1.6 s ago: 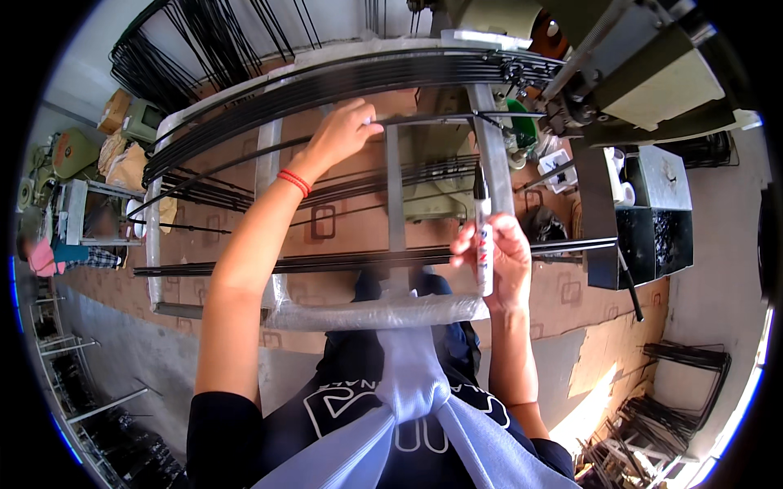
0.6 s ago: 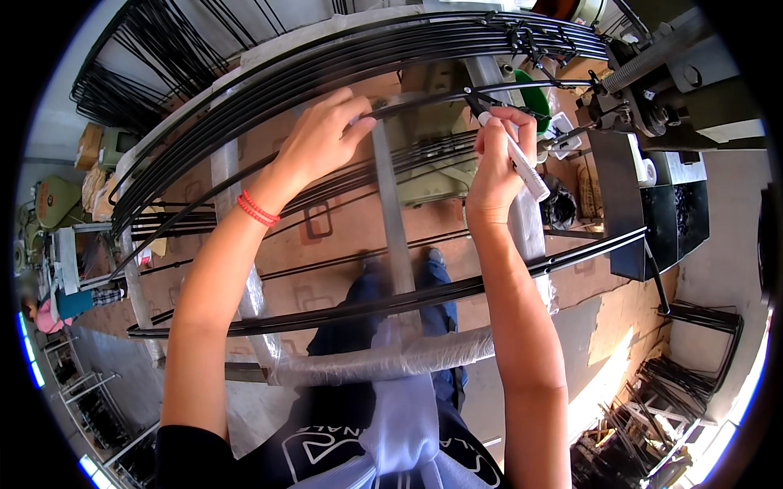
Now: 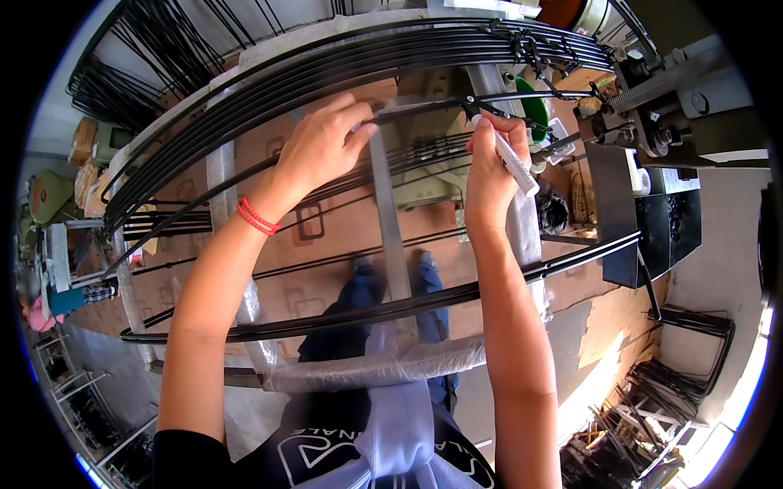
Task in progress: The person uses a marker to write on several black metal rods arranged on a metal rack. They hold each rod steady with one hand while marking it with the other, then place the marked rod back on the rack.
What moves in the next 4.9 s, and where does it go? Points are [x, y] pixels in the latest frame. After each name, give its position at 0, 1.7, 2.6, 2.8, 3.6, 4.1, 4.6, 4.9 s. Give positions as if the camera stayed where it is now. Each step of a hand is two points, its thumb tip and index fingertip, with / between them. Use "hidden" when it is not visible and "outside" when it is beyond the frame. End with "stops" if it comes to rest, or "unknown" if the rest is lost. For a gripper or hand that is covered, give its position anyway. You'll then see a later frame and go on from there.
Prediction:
white paint marker: [504, 149] [507, 146] [500, 149] [500, 150] [486, 149] [478, 152] [481, 151] [474, 152]
right hand: [482, 122]/[480, 123] [486, 118]/[482, 119] [478, 122]/[473, 122] [476, 123]/[471, 122] [461, 124]/[458, 124] [451, 127]/[449, 127] [453, 126]/[450, 127] [443, 127]/[442, 126]

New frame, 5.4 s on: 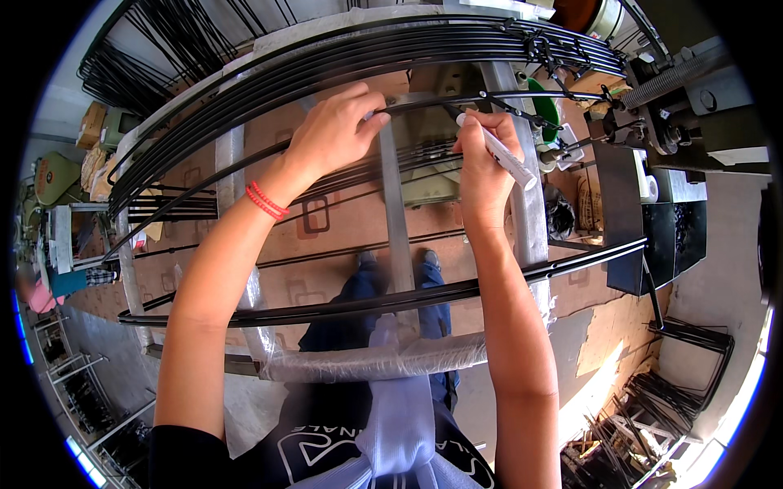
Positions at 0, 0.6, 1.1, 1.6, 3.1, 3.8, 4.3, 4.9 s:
white paint marker: [494, 147] [515, 145] [538, 162] [534, 267] [431, 285] [260, 272] [182, 197] [197, 175]
small marker cap: hidden hidden [365, 111] [361, 94] [298, 274] [249, 226] [230, 206] hidden
black metal rod with hinge bracket: [344, 122] [343, 121] [338, 117] [319, 99] [292, 106] stops
left hand: [384, 116]/[373, 112] [383, 116]/[374, 112] [373, 121]/[378, 106] [375, 98]/[371, 92] [313, 288]/[290, 271] [221, 188]/[207, 187] [230, 204]/[214, 195] [182, 220]/[172, 214]
right hand: [468, 120]/[464, 119] [497, 116]/[492, 117] [521, 128]/[516, 140] [514, 242]/[505, 244] [423, 263]/[409, 259] [239, 253]/[244, 253] [163, 186]/[173, 182] [189, 173]/[180, 171]

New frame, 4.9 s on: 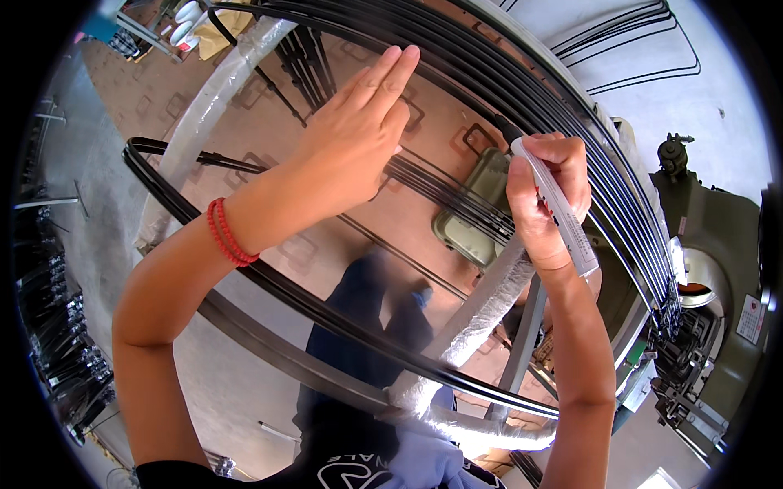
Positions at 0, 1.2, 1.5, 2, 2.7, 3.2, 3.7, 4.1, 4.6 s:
white paint marker: [551, 196] [588, 289] [613, 346] outside outside outside [608, 434] [627, 323] [618, 316]
small marker cap: hidden hidden hidden outside outside [568, 488] [607, 427] [627, 315] [625, 302]
left hand: [391, 140]/[389, 119] [409, 141]/[404, 105] [442, 155]/[430, 126] [539, 481]/[550, 462] outside [568, 477]/[563, 474] [603, 421]/[613, 407] [573, 394]/[578, 390] [555, 387]/[558, 381]
right hand: [518, 154]/[530, 149] [552, 254]/[568, 241] [583, 308]/[601, 293] outside/[591, 484] outside [573, 488]/[573, 481] [617, 438]/[610, 441] [628, 325]/[624, 325] [617, 321]/[608, 320]

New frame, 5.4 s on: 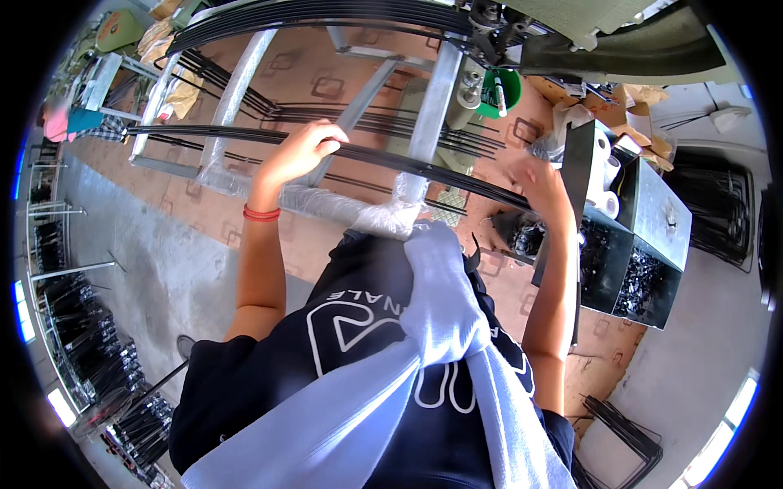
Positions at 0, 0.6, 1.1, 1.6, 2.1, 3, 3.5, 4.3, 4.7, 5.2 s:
white paint marker: [500, 98] [494, 143] [478, 226] [422, 276] [422, 274] [502, 204] [503, 203] [410, 271] [488, 253] [413, 193]
small marker cap: [498, 81] [474, 128] [428, 215] [375, 265] [377, 244] [526, 160] [519, 165] [413, 153] [352, 151] [349, 162]
left hand: [334, 146]/[342, 141] [403, 154]/[392, 151] [398, 198]/[409, 192] [383, 285]/[389, 277] [390, 260]/[391, 238] [320, 141]/[327, 131] [343, 143]/[340, 130] [374, 248]/[385, 239] [356, 154]/[354, 145] [356, 172]/[354, 163]
right hand: [518, 169]/[517, 166] [528, 107]/[528, 101] [553, 241]/[531, 234] [425, 269]/[431, 280] [462, 256]/[448, 274] [507, 199]/[511, 181] [506, 193]/[511, 174] [406, 269]/[397, 257] [521, 235]/[503, 223] [410, 169]/[423, 163]

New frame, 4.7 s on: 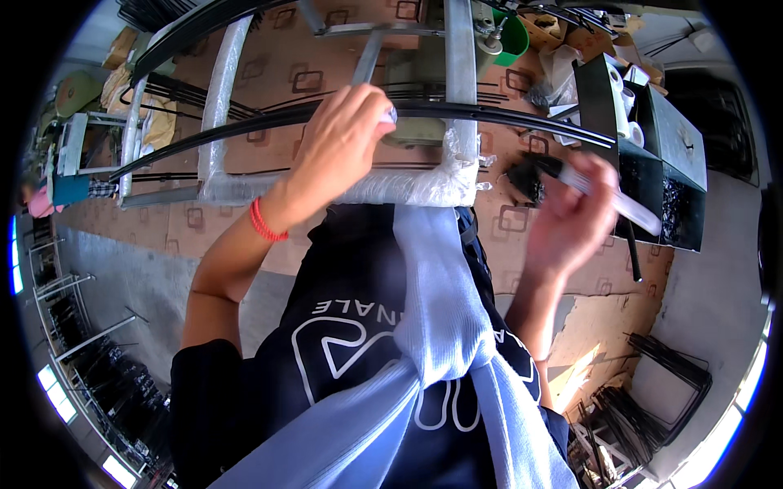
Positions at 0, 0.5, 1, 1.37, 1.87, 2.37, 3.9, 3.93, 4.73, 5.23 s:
white paint marker: [599, 193] [490, 161] [470, 160] [467, 160] [468, 158] [476, 157] [432, 192] [423, 189] [400, 160] [411, 160]
small marker cap: [388, 116] [387, 139] [392, 145] [392, 146] [393, 145] hidden [321, 120] stops
bundle of straight black metal rods: [349, 110] [341, 103] [342, 101] [340, 100] [338, 101] hidden [343, 99] [342, 100] [331, 101] [332, 99]
left hand: [387, 122]/[383, 111] [388, 144]/[383, 134] [389, 153]/[382, 142] stops
right hand: [605, 170]/[582, 161] [453, 126]/[467, 115] [432, 128]/[444, 119] [429, 130]/[440, 118] [433, 130]/[442, 118] [438, 129]/[450, 117] [398, 167]/[411, 150] [395, 164]/[406, 146] [380, 134]/[387, 117] [392, 135]/[401, 120]

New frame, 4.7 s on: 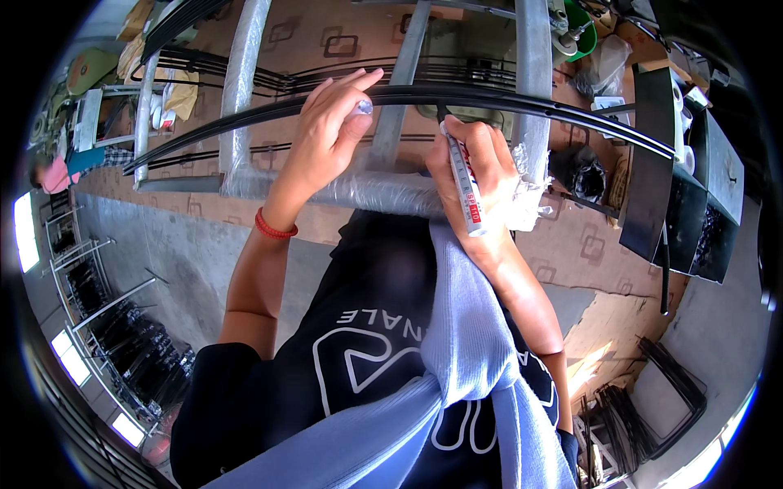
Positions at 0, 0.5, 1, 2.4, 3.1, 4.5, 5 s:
white paint marker: [462, 174] [475, 175] [492, 177] [469, 172] [495, 174] [502, 176] [514, 179]
left hand: [373, 112]/[363, 109] [373, 113]/[365, 106] [374, 114]/[376, 85] [374, 111]/[363, 112] [373, 113]/[377, 81] stops
right hand: [441, 138]/[451, 120] [455, 141]/[467, 126] [469, 144]/[483, 132] [446, 140]/[457, 123] [471, 142]/[485, 130] [482, 145]/[494, 132] [493, 145]/[507, 134]

